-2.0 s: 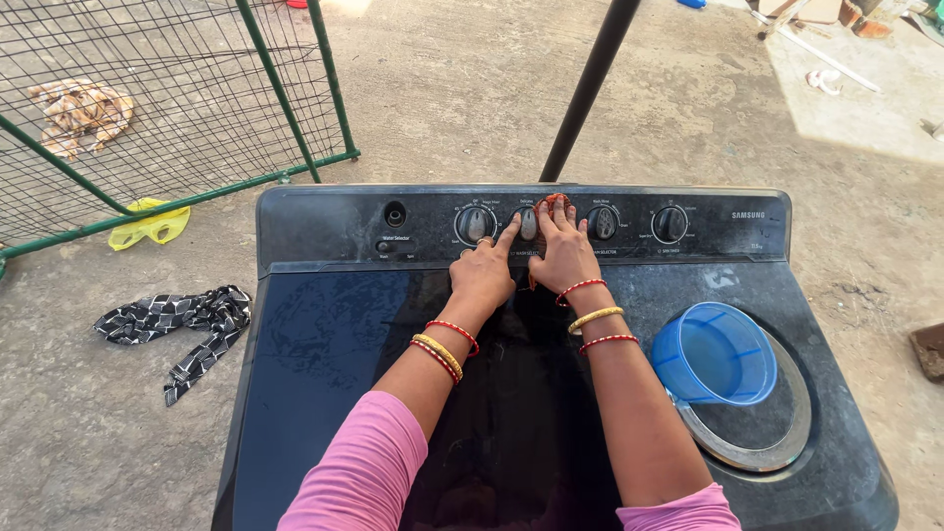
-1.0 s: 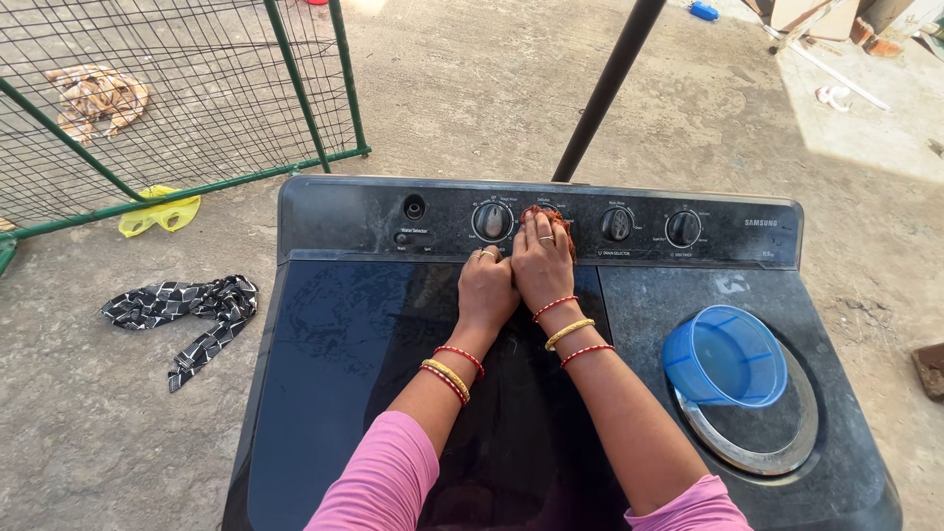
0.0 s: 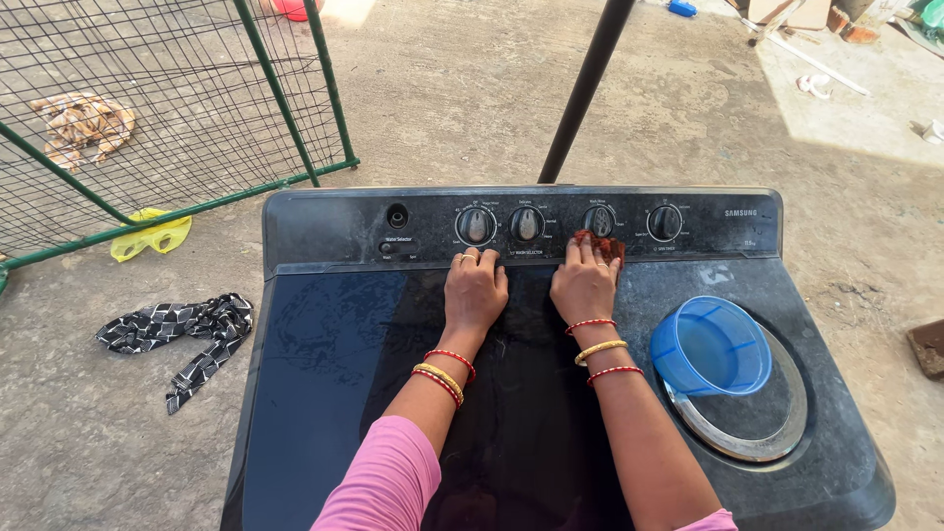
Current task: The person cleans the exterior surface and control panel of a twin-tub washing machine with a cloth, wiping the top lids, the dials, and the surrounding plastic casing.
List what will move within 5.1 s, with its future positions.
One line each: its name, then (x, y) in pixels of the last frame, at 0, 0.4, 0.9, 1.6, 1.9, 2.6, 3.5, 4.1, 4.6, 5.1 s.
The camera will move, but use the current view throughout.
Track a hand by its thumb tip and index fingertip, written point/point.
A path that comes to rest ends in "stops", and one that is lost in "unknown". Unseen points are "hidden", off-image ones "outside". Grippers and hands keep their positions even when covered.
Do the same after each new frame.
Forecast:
orange-red striped wiping cloth: (605, 246) (598, 252) (596, 186) (593, 245) (572, 223) (556, 223) (497, 222) (492, 208) (481, 214) (470, 221)
left hand: (501, 269)/(494, 259) (503, 267)/(494, 261) (503, 262)/(494, 259) (499, 257)/(490, 255) (501, 259)/(492, 257) (502, 261)/(490, 245) (478, 259)/(465, 230) (480, 264)/(463, 229) (464, 257)/(452, 241) (451, 252)/(445, 233)
right hand: (563, 268)/(572, 240) (556, 265)/(569, 237) (572, 220)/(588, 182) (590, 256)/(598, 237) (543, 255)/(563, 223) (548, 257)/(544, 222) (493, 237)/(490, 227) (491, 217)/(486, 213) (464, 231)/(464, 232) (459, 263)/(452, 263)

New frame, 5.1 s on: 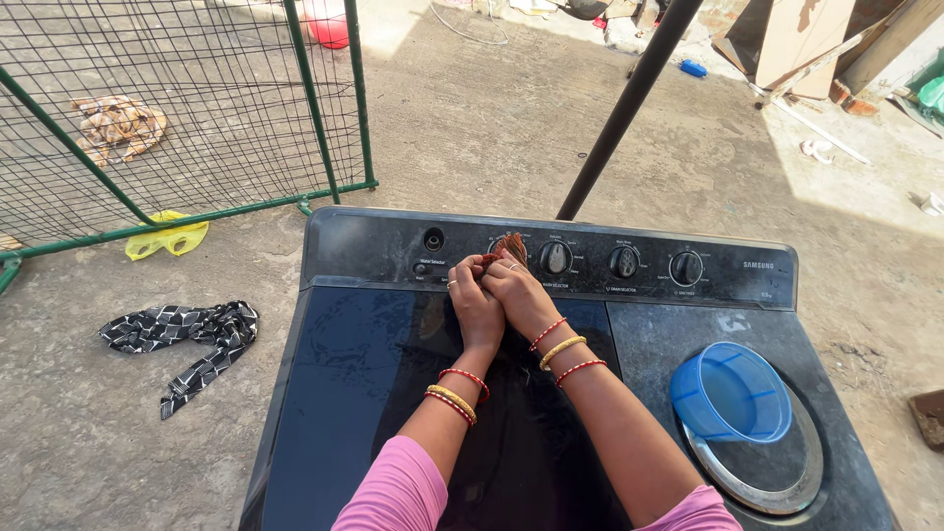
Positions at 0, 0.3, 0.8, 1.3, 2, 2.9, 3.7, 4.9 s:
orange-red striped wiping cloth: (503, 251) (529, 281) (588, 295) (401, 289) (344, 234) (312, 264) (417, 221) (398, 214)
left hand: (482, 279)/(478, 260) (478, 291)/(481, 262) (379, 288)/(377, 273) (347, 280)/(306, 268) (299, 274)/(278, 264) (278, 279)/(257, 273) (409, 303)/(367, 243) (393, 281)/(342, 241)
right hand: (489, 290)/(482, 290) (537, 307)/(515, 291) (541, 309)/(561, 281) (374, 328)/(368, 298) (325, 289)/(316, 246) (307, 308)/(308, 279) (388, 246)/(430, 202) (391, 243)/(386, 208)

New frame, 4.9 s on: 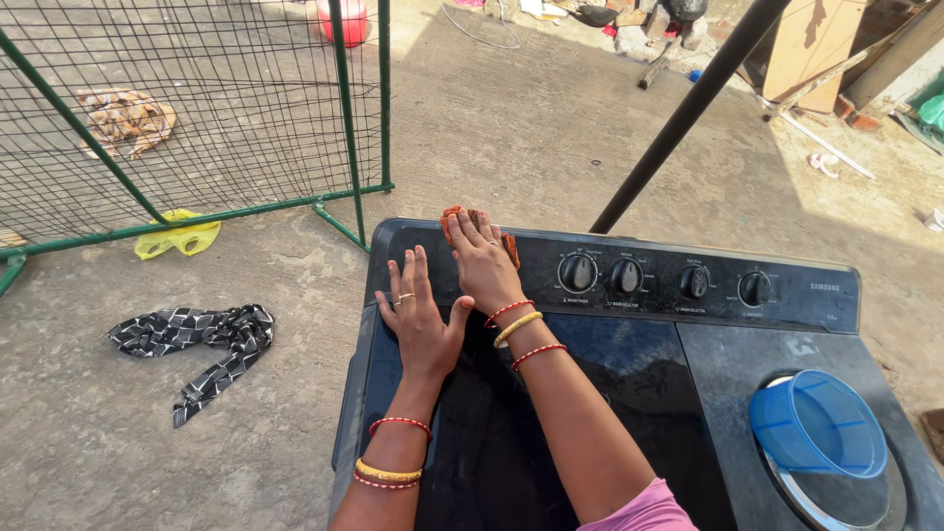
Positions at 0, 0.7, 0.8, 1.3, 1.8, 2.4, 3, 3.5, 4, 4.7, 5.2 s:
orange-red striped wiping cloth: (465, 223) (460, 293) (460, 282) (475, 242) (505, 298) (450, 265) (520, 266) (483, 234) (501, 229) (551, 347) (515, 398)
left hand: (476, 297)/(418, 252) (449, 289)/(429, 262) (448, 291)/(426, 261) (434, 282)/(410, 258) (476, 294)/(466, 265) (471, 293)/(455, 264) (496, 307)/(476, 281) (474, 290)/(462, 270) (446, 285)/(435, 274) (432, 290)/(429, 282) (437, 427)/(423, 396)
right hand: (457, 253)/(453, 216) (448, 339)/(435, 304) (439, 337)/(439, 287) (425, 287)/(463, 241) (495, 325)/(496, 301) (445, 302)/(434, 287) (524, 288)/(514, 263) (468, 266)/(467, 242) (504, 256)/(496, 222) (543, 381)/(542, 342) (476, 429)/(501, 373)

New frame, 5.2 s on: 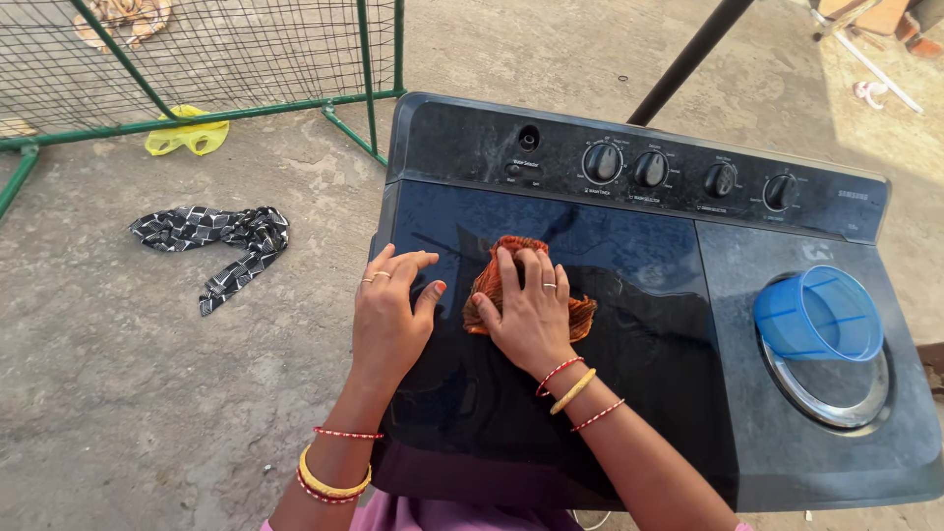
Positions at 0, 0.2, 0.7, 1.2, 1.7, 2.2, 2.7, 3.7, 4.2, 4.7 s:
orange-red striped wiping cloth: (516, 273) (535, 216) (423, 280) (433, 261) (423, 147) (414, 208) (413, 328) (408, 224) (396, 379) (505, 363)
left hand: (444, 282)/(431, 255) (429, 311)/(389, 267) (380, 311)/(360, 264) (369, 318)/(360, 264) (377, 317)/(367, 267) (379, 313)/(345, 266) (369, 337)/(329, 276) (348, 310)/(338, 273) (300, 310)/(351, 280) (471, 378)/(467, 347)
right hand: (479, 299)/(505, 249) (493, 224)/(529, 185) (381, 327)/(383, 265) (407, 304)/(406, 237) (386, 188)/(392, 125) (393, 244)/(385, 202) (382, 395)/(360, 353) (391, 261)/(387, 212) (395, 425)/(364, 392) (522, 366)/(542, 330)

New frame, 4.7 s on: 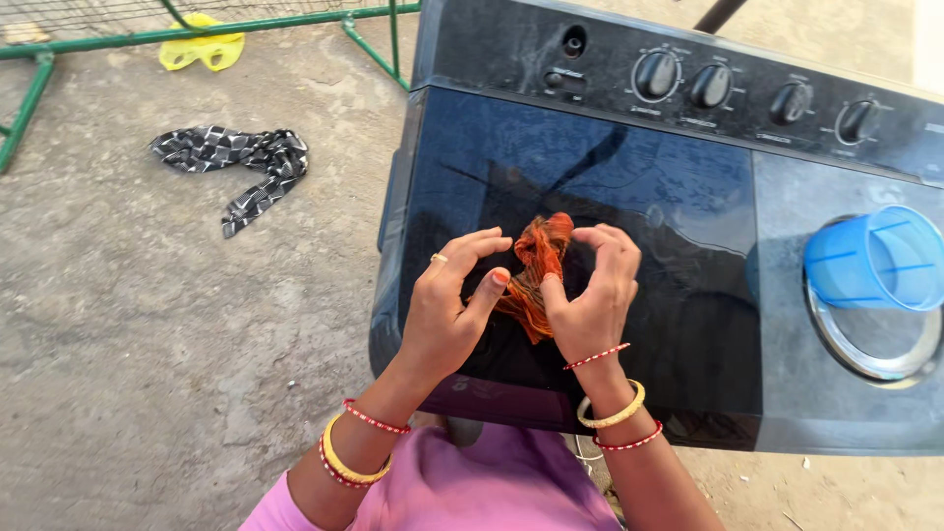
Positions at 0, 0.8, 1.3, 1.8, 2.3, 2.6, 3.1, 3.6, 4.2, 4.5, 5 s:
orange-red striped wiping cloth: (538, 271) (520, 173) (653, 239) (649, 176) (620, 140) (708, 166) (741, 235) (726, 362) (725, 207) (738, 250) (753, 382)
left hand: (507, 271)/(505, 243) (495, 234)/(482, 201) (531, 281)/(541, 209) (531, 293)/(543, 184) (532, 286)/(519, 188) (583, 293)/(561, 205) (652, 342)/(618, 256) (657, 348)/(617, 261) (646, 342)/(612, 265) stops
right hand: (556, 276)/(581, 240) (455, 213)/(479, 148) (582, 272)/(633, 212) (571, 193)/(623, 149) (552, 176)/(581, 122) (641, 178)/(675, 135) (675, 246)/(720, 202) (684, 378)/(750, 332) (677, 229)/(717, 186) (688, 283)/(721, 234) (696, 433)/(738, 375)

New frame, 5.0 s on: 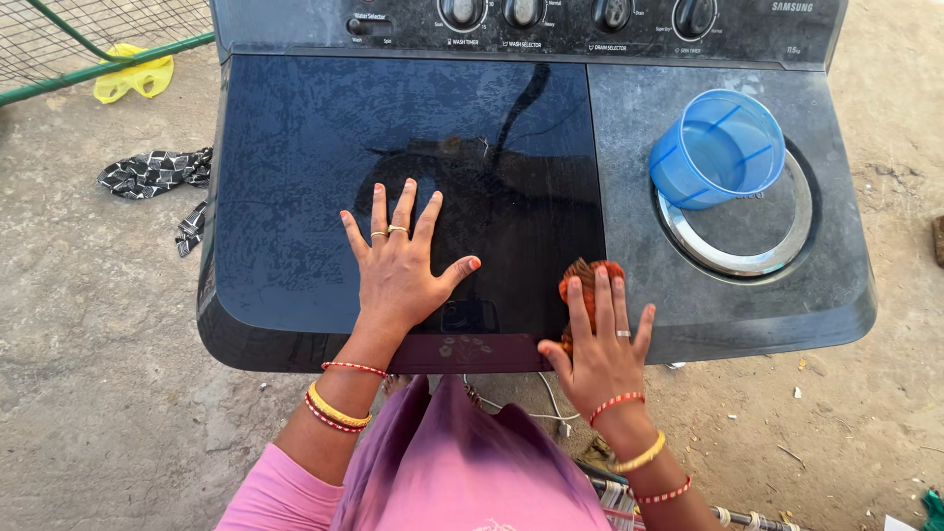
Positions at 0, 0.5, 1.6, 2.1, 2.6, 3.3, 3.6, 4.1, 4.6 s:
orange-red striped wiping cloth: (590, 286) (562, 232) (501, 149) (470, 190) (372, 152) (339, 221) (535, 218) (406, 243) (340, 322)
left hand: (479, 264)/(435, 194) (468, 255)/(428, 183) (453, 246)/(418, 187) (334, 238)/(311, 202) (210, 256)/(225, 235) (197, 270)/(206, 224) (199, 265)/(234, 231) (221, 268)/(250, 240) (219, 283)/(245, 250)
right hand: (541, 345)/(577, 282) (515, 280)/(554, 223) (464, 206)/(493, 142) (443, 249)/(463, 185) (338, 208)/(367, 141) (322, 278)/(336, 215) (495, 244)/(539, 203) (363, 283)/(403, 233) (291, 392)/(340, 317)

